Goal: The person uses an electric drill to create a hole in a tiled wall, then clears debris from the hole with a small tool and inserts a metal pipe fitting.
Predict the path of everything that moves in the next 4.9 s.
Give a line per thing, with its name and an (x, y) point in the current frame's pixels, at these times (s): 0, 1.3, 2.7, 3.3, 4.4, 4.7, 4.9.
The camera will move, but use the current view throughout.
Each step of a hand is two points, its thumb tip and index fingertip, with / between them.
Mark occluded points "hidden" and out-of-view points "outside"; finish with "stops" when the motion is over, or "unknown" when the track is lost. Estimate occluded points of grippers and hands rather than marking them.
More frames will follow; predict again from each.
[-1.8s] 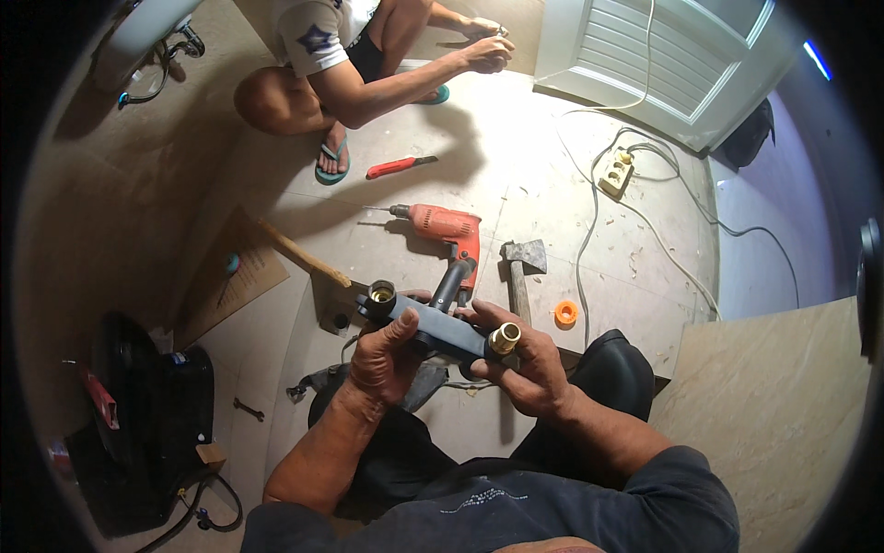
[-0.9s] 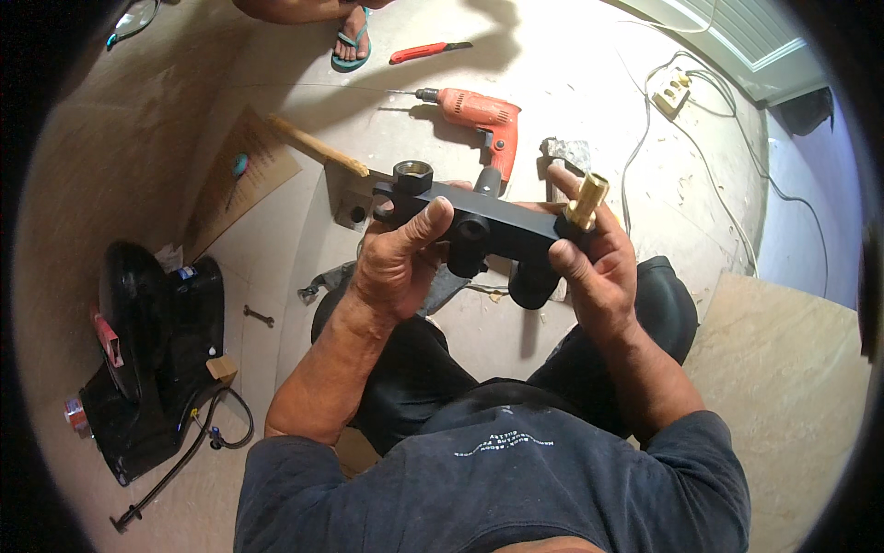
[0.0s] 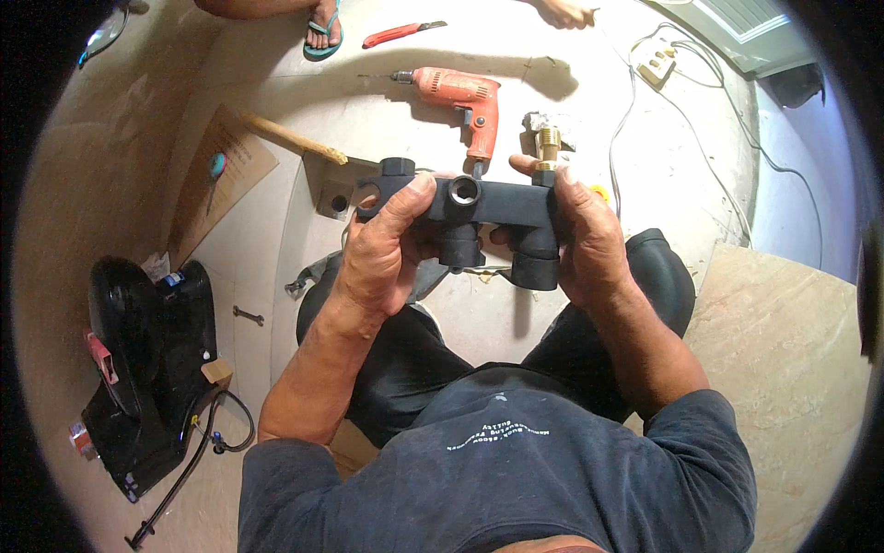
black shower mixer faucet with brass fitting: (481, 203) (477, 207) (492, 208) (485, 211) (495, 263) (495, 274) (488, 328)
left hand: (425, 180)/(445, 183) (438, 186)/(454, 184) (453, 231)/(429, 166) (436, 231)/(409, 159) (449, 242)/(453, 240) (451, 245)/(458, 246) (455, 296)/(454, 298)
right hand: (569, 162)/(510, 167) (562, 165)/(509, 177) (538, 243)/(555, 144) (515, 267)/(577, 140) (521, 280)/(541, 234) (519, 282)/(544, 235) (525, 312)/(538, 274)

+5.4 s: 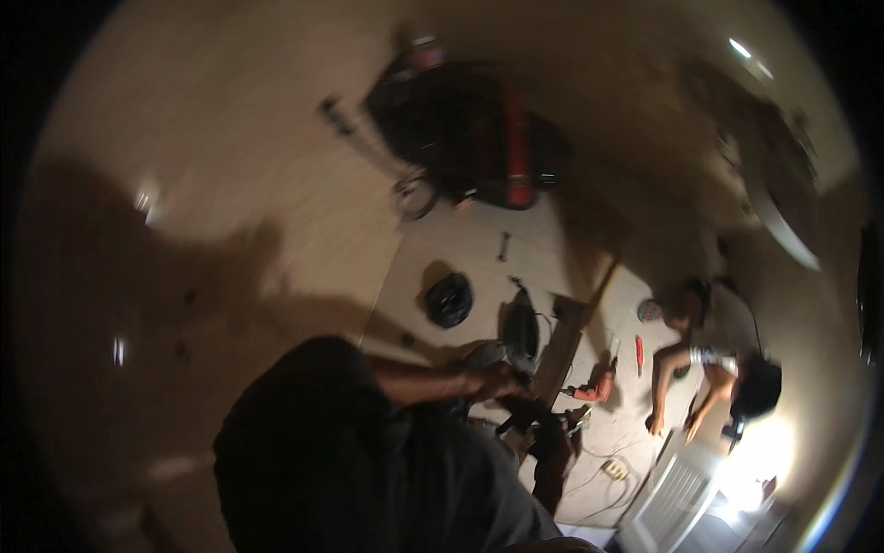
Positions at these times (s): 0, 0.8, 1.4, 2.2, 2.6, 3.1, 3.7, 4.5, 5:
black shower mixer faucet with brass fitting: (532, 415) (402, 434) (317, 427) (388, 410) (366, 428) (351, 436) stops
curved wooden stick: hidden hidden hidden (593, 412) (487, 500) (455, 523) (453, 523) (461, 515) (453, 512)
left hand: (532, 401)/(529, 388) (346, 413)/(381, 424) (280, 415)/(309, 412) (381, 359)/(403, 352) (371, 375)/(393, 383) (360, 384)/(380, 394) stops
right hand: (561, 420)/(561, 413) (428, 428)/(426, 406) (321, 443)/(342, 417) (592, 460)/(594, 441) (525, 526)/(532, 504) (487, 540)/(490, 525) (486, 542)/(489, 527) (473, 539)/(495, 514) (464, 526)/(479, 512)

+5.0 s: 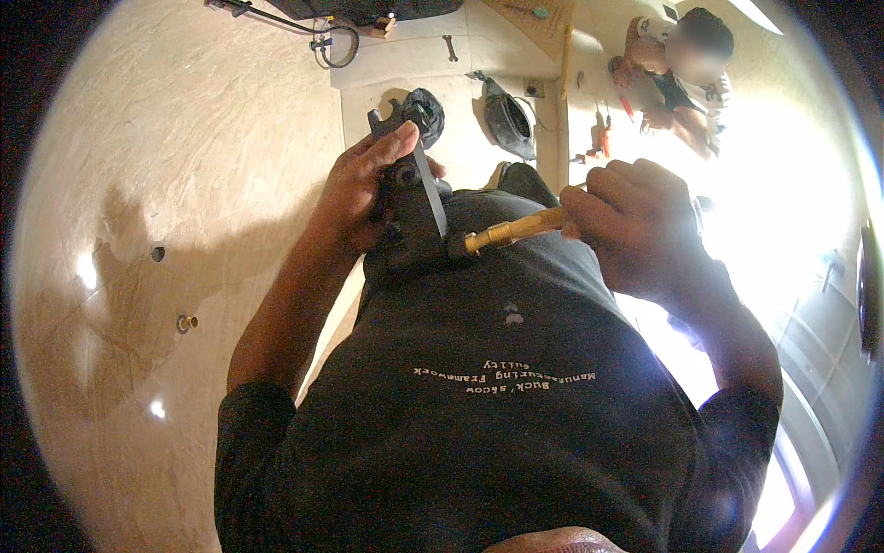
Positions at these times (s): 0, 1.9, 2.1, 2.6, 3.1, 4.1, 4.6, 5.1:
black shower mixer faucet with brass fitting: (417, 198) (461, 152) (446, 148) (418, 171) (368, 199) (410, 199) (442, 191) (411, 200)
curved wooden stick: (555, 218) (585, 56) (559, 35) (449, 35) (338, 48) (441, 123) (473, 107) (311, 137)
left hand: (408, 129)/(424, 144) (420, 104)/(427, 106) (395, 108)/(416, 114) (360, 157)/(371, 153) (316, 203)/(345, 190) (396, 173)/(406, 178) (418, 173)/(426, 172) (377, 215)/(387, 197)
right hand: (572, 231)/(581, 203) (566, 128)/(532, 116) (543, 111)/(512, 102) (469, 123)/(452, 101) (391, 121)/(381, 116) (554, 188)/(551, 189) (514, 65)/(508, 68) (274, 132)/(269, 115)

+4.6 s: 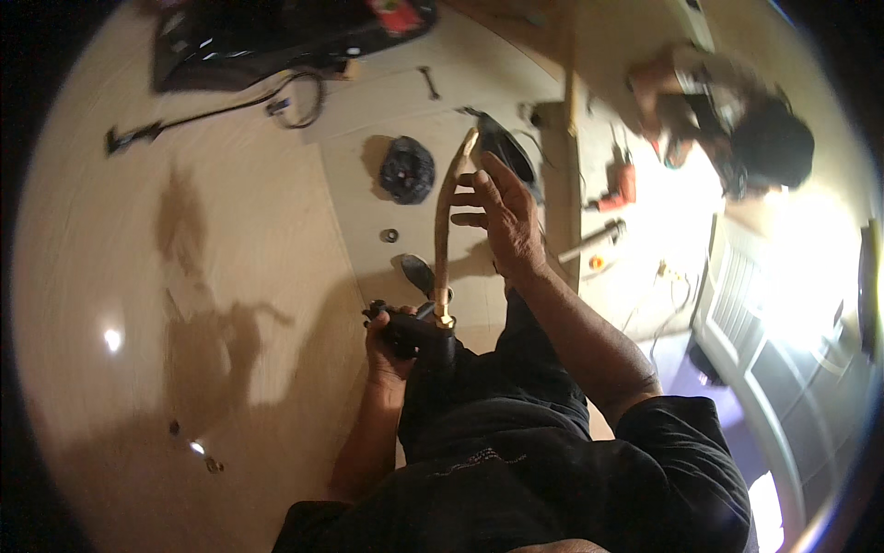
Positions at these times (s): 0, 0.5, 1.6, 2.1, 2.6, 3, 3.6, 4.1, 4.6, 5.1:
black shower mixer faucet with brass fitting: (413, 333) (375, 365) (400, 355) (424, 328) (407, 355) (362, 399) (358, 411) (352, 412) (349, 410) (339, 399)
curved wooden stick: (443, 210) (257, 312) (381, 273) (404, 237) (395, 262) (331, 313) (309, 345) (306, 351) (302, 352) (302, 342)
small metal blade: hidden hidden hidden (583, 133) (543, 158) (246, 282) (185, 402) (186, 409) (185, 405) (196, 392)
left hand: (384, 317)/(394, 310) (346, 373)/(353, 353) (376, 350)/(388, 338) (395, 322)/(413, 309) (380, 344)/(395, 336) (342, 398)/(346, 390) (340, 414)/(342, 402) (335, 415)/(337, 404) (331, 412)/(334, 400) (319, 399)/(326, 388)
right hand: (480, 178)/(480, 163) (217, 323)/(208, 293) (582, 171)/(583, 161) (589, 137)/(578, 145) (550, 171)/(543, 154) (257, 294)/(266, 286) (184, 407)/(199, 395) (185, 418)/(200, 405) (185, 410)/(196, 403) (192, 394)/(206, 390)

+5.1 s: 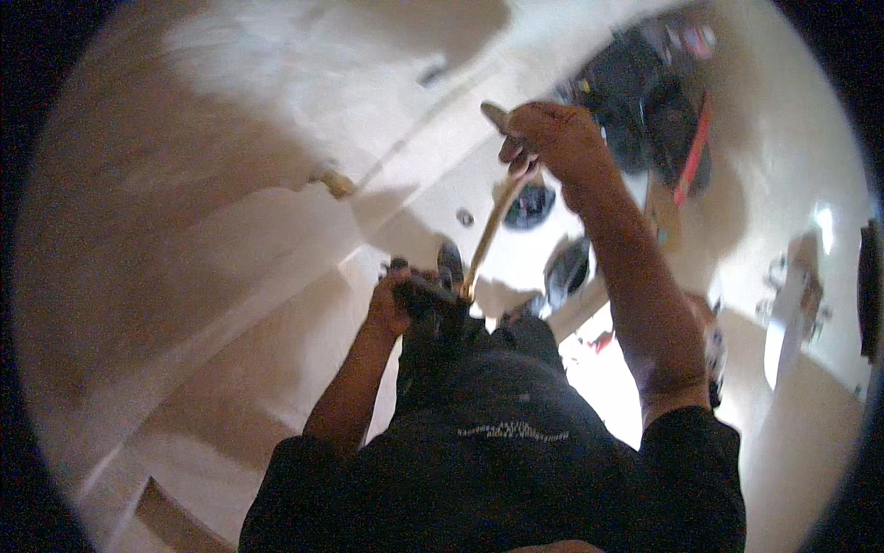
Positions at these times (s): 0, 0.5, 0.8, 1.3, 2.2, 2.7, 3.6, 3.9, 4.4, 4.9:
black shower mixer faucet with brass fitting: (432, 293) (545, 304) (585, 338) (590, 355) (596, 328) (594, 312) stops
curved wooden stick: (492, 224) (588, 337) (588, 393) (585, 406) (621, 356) (621, 328) stops
small metal blade: (499, 119) (633, 354) (624, 389) (611, 402) (636, 391) (607, 350) (617, 347) stops
left hand: (407, 272)/(423, 271) (576, 271)/(560, 274) (610, 329)/(596, 332) (608, 350)/(597, 353) (614, 312)/(604, 313) (612, 295)/(604, 295) stops
right hand: (511, 117)/(504, 139) (632, 360)/(631, 350) (622, 391)/(620, 381) (612, 407)/(608, 400) (638, 389)/(635, 386) (610, 357)/(604, 350) (619, 349)/(614, 344) stops

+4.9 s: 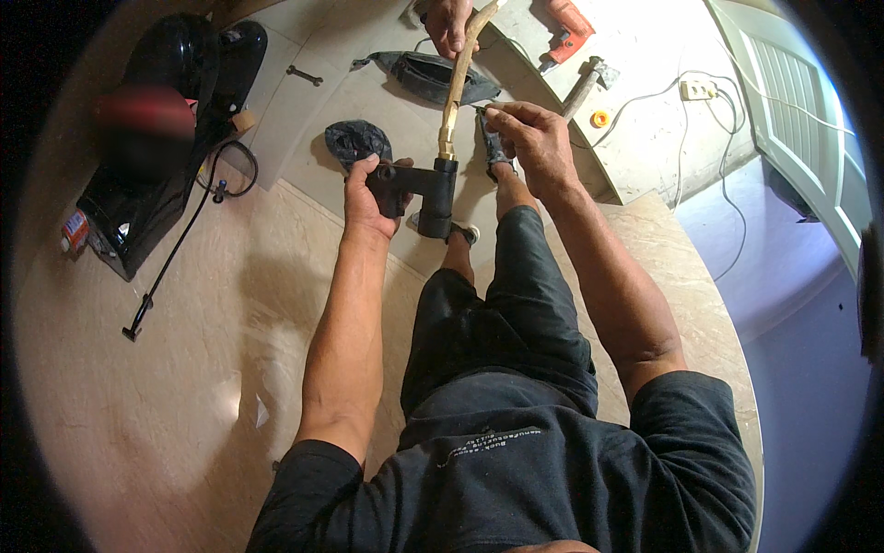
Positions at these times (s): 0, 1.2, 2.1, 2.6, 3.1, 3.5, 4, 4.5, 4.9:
black shower mixer faucet with brass fitting: (413, 181) (426, 167) (433, 156) (444, 145) (429, 154) (405, 202) (360, 115) (315, 44) (311, 47)
curved wooden stick: (460, 66) (472, 52) (476, 41) (474, 34) (466, 12) hidden hidden hidden hidden
small metal blade: (488, 111) (497, 96) hidden hidden (507, 36) (495, 126) (484, 196) (467, 206) (465, 206)
left hand: (375, 155)/(384, 159) (386, 140)/(398, 145) (387, 131)/(399, 134) (396, 124)/(413, 125) (400, 138)/(412, 138) (375, 185)/(387, 184) (328, 116)/(338, 113) (304, 32)/(295, 44) (298, 36)/(287, 52)
right hand: (493, 114)/(489, 115) (506, 99)/(501, 98) (481, 82)/(471, 93) (475, 80)/(472, 93) (477, 37)/(478, 52) (511, 46)/(498, 62) (482, 196)/(485, 208) (463, 207)/(464, 220) (461, 206)/(459, 218)

